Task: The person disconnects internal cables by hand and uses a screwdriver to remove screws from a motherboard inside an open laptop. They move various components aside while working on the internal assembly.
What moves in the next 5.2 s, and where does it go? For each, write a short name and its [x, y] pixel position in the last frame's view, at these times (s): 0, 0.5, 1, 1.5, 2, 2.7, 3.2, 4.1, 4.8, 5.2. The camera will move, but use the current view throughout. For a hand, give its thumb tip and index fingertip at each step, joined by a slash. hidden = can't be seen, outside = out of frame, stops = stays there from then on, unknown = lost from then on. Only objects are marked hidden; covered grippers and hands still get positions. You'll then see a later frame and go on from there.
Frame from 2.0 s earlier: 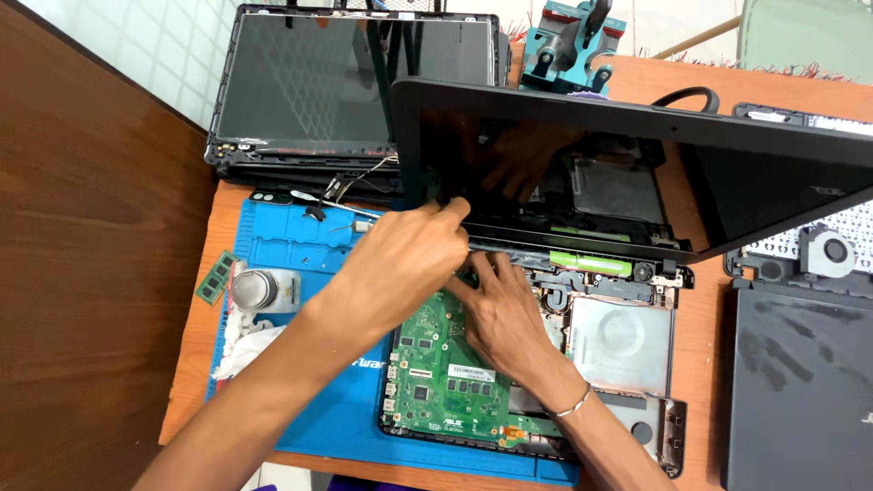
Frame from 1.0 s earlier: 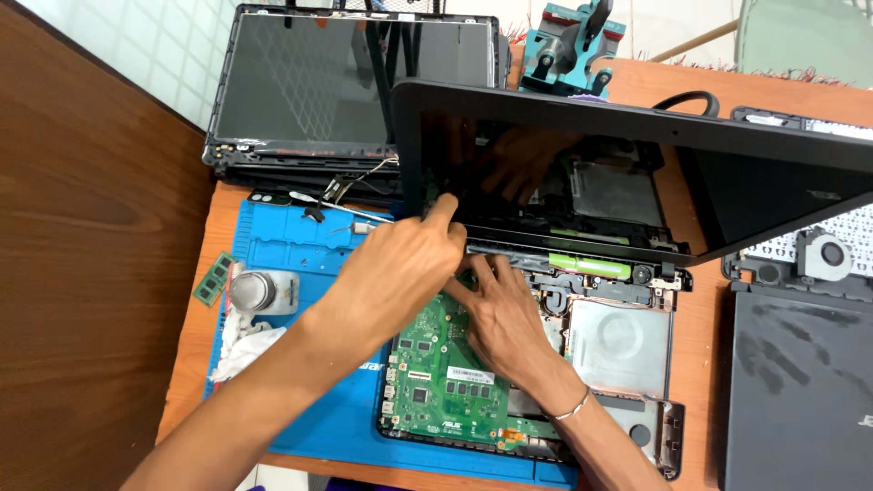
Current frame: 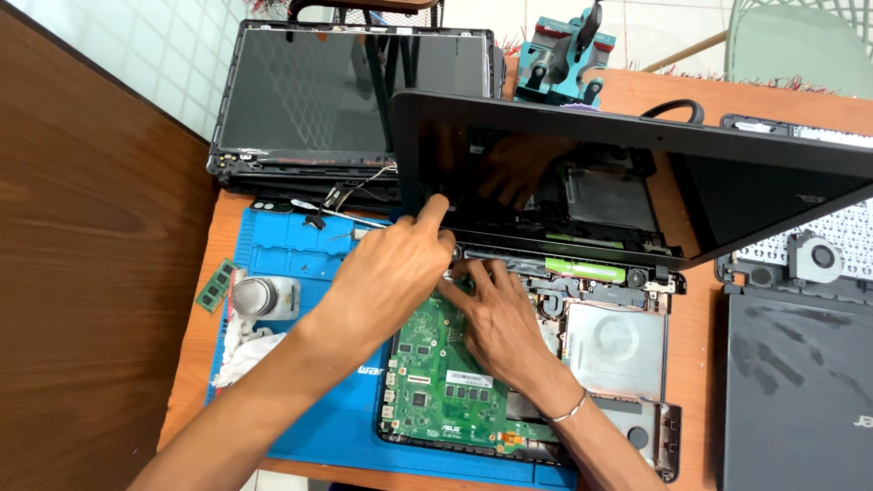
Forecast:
small yellow-green screwdriver: hidden hidden hidden hidden hidden [423, 284] [436, 294] [494, 308] [498, 307] [508, 307]
left hand: [417, 260]/[420, 247] [412, 257]/[415, 249] [405, 260]/[408, 252] [411, 263]/[418, 250] [392, 259]/[397, 252] [421, 294]/[393, 289] [437, 304]/[411, 296] [493, 318]/[474, 309] [498, 318]/[477, 309] [508, 317]/[488, 308]
right hand: [479, 326]/[439, 277] [476, 329]/[440, 278] [479, 329]/[439, 275] [479, 326]/[434, 272] [479, 324]/[433, 272] [448, 305]/[451, 290] [464, 310]/[465, 299] [533, 323]/[532, 296] [526, 322]/[529, 299] [532, 327]/[530, 301]

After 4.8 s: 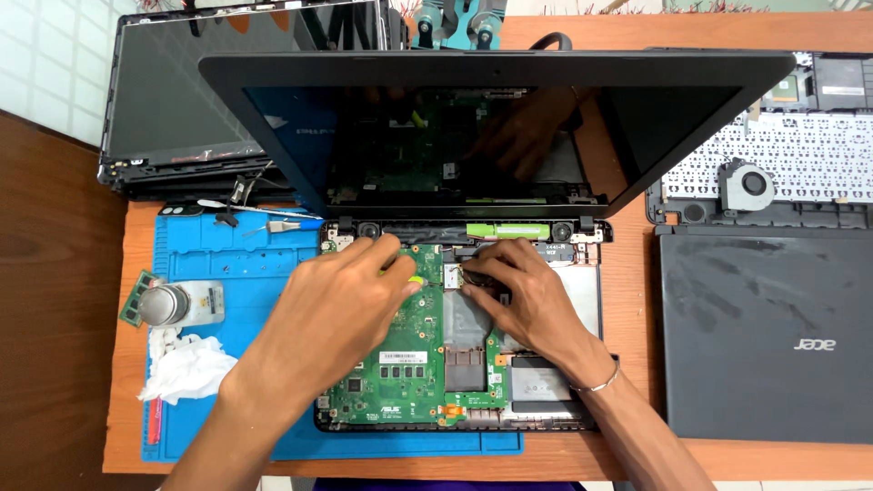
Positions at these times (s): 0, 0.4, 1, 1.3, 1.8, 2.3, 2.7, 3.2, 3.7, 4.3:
small yellow-green screwdriver: [416, 280] [429, 278] [443, 279] [449, 279] hidden hidden hidden hidden hidden hidden
left hand: [416, 291]/[395, 285] [429, 289]/[409, 283] [436, 287]/[418, 284] [427, 283]/[422, 281] [420, 298]/[437, 282] [431, 304]/[443, 286] [421, 292]/[423, 287] [430, 298]/[431, 287] [442, 301]/[442, 288] [437, 301]/[437, 292]
right hand: [464, 291]/[465, 267] [471, 296]/[465, 269] [469, 295]/[465, 274] [470, 296]/[466, 275] [478, 298]/[470, 277] [486, 305]/[474, 281] [483, 302]/[471, 277] [488, 305]/[473, 278] stops

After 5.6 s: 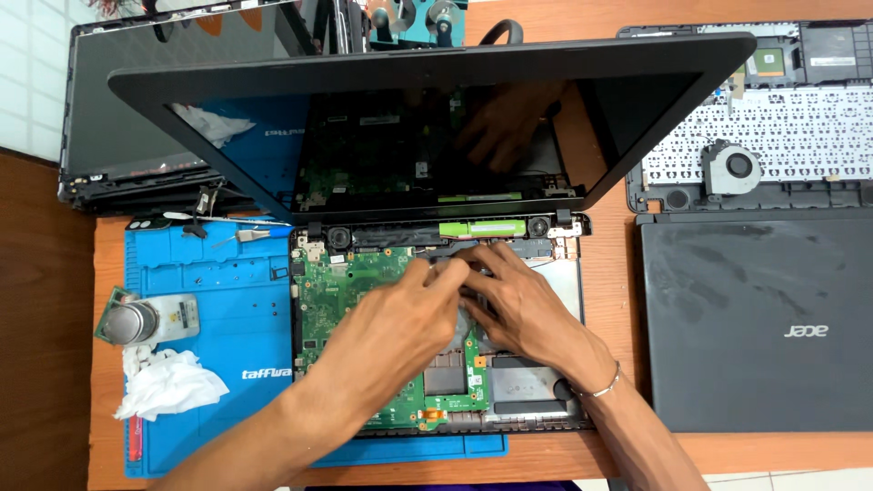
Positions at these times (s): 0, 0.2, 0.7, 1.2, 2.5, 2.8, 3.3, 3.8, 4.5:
left hand: [414, 309]/[415, 291] [415, 309]/[416, 296] [416, 299]/[397, 283] [378, 310]/[396, 286] [375, 308]/[395, 283] [375, 291]/[384, 271] [385, 281]/[397, 257] [388, 285]/[401, 259] [392, 301]/[412, 276]
right hand: [469, 310]/[453, 276] [470, 309]/[456, 276] [462, 307]/[452, 284] [464, 307]/[452, 284] [472, 316]/[451, 287] [471, 314]/[445, 285] [473, 313]/[445, 285] [472, 314]/[442, 284] [453, 301]/[459, 278]

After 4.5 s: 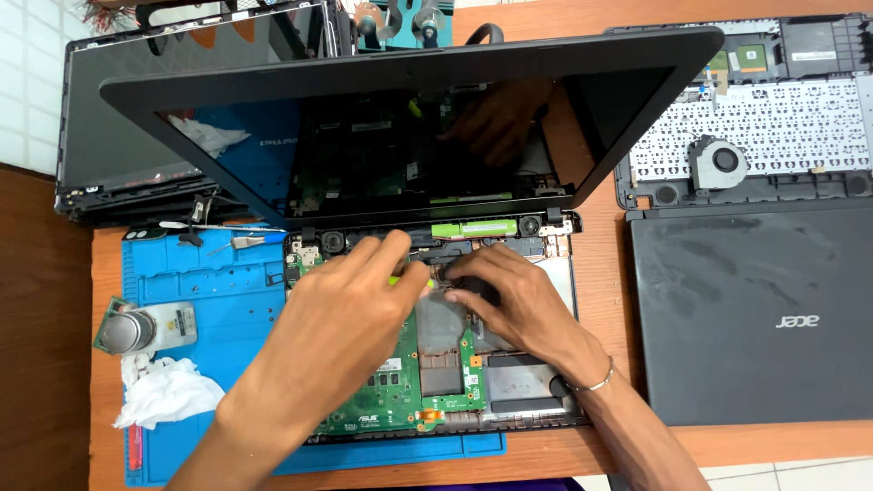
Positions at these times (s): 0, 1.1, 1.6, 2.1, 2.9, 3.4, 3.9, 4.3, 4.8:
small yellow-green screwdriver: [427, 284] [425, 283] [428, 285] [427, 284] [410, 272] [413, 269] [411, 285] [409, 305] [412, 303]
left hand: [387, 301]/[406, 277] [375, 306]/[401, 281] [377, 304]/[406, 278] [389, 302]/[400, 282] [375, 284]/[385, 276] [377, 281]/[389, 268] [371, 301]/[382, 291] [375, 317]/[384, 309] [404, 315]/[388, 307]
right hand: [448, 301]/[454, 278] [452, 297]/[456, 284] [454, 294]/[454, 282] [454, 291]/[455, 281] [451, 315]/[437, 291] [449, 322]/[437, 290] [458, 323]/[436, 291] [456, 315]/[434, 289] [446, 319]/[438, 301]

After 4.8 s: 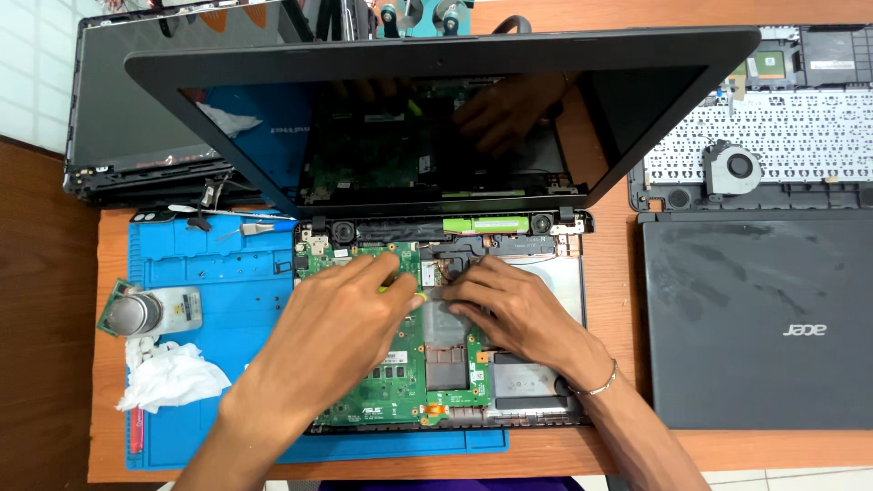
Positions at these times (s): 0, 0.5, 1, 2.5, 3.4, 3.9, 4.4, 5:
small yellow-green screwdriver: [420, 296] [421, 297] [417, 295] [408, 279] [410, 263] [416, 259] hidden hidden
left hand: [412, 308]/[396, 300] [409, 306]/[395, 297] [409, 306]/[390, 300] [395, 289]/[383, 285] [401, 270]/[385, 267] [407, 266]/[391, 261] [409, 262]/[394, 261] [409, 258]/[398, 257]
right hand: [452, 314]/[445, 296] [454, 311]/[455, 297] [454, 309]/[456, 297] [452, 306]/[454, 276] [458, 307]/[443, 286] [460, 315]/[441, 287] [466, 333]/[446, 289] [465, 331]/[446, 289]

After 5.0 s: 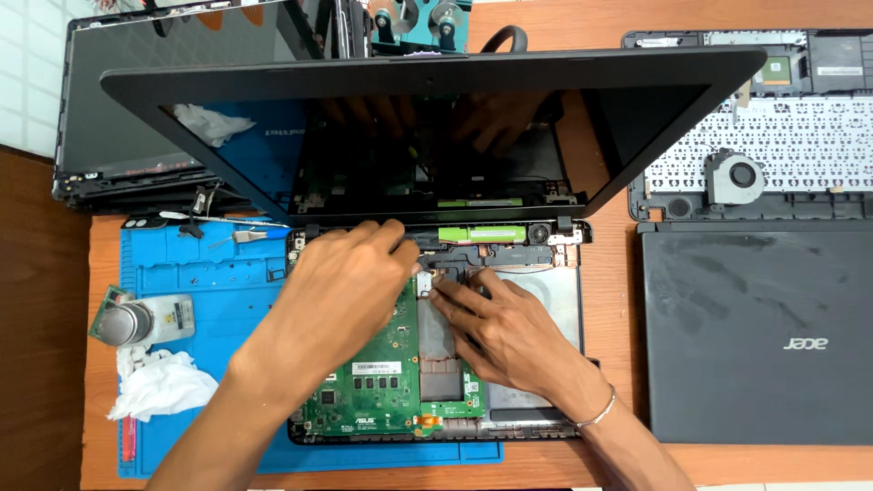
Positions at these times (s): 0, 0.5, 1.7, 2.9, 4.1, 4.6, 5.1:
left hand: [402, 268]/[391, 267] [392, 295]/[413, 272] [409, 283]/[409, 272] [406, 281]/[412, 265] [388, 297]/[394, 285] [391, 292]/[398, 280] [392, 310]/[411, 286]

